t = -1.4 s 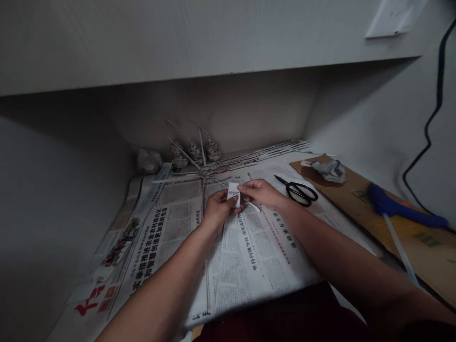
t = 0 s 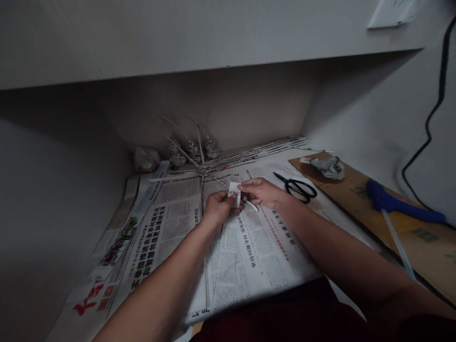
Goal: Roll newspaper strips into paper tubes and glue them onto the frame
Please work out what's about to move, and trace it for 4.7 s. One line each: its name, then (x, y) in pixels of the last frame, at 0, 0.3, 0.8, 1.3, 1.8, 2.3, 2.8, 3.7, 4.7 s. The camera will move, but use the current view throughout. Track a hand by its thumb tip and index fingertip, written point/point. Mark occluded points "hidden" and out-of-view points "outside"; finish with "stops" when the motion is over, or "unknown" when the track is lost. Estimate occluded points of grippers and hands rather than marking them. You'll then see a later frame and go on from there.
thin rolled paper tube: (250, 203) (250, 203) (250, 204) (250, 205) (248, 201) (243, 196) stops
left hand: (242, 194)/(243, 195) (243, 196)/(243, 196) (247, 200)/(245, 196) (246, 195)/(243, 198) (247, 195)/(246, 200) (248, 195)/(248, 200) (249, 196)/(250, 201) (250, 198)/(248, 207) (254, 200)/(253, 205)

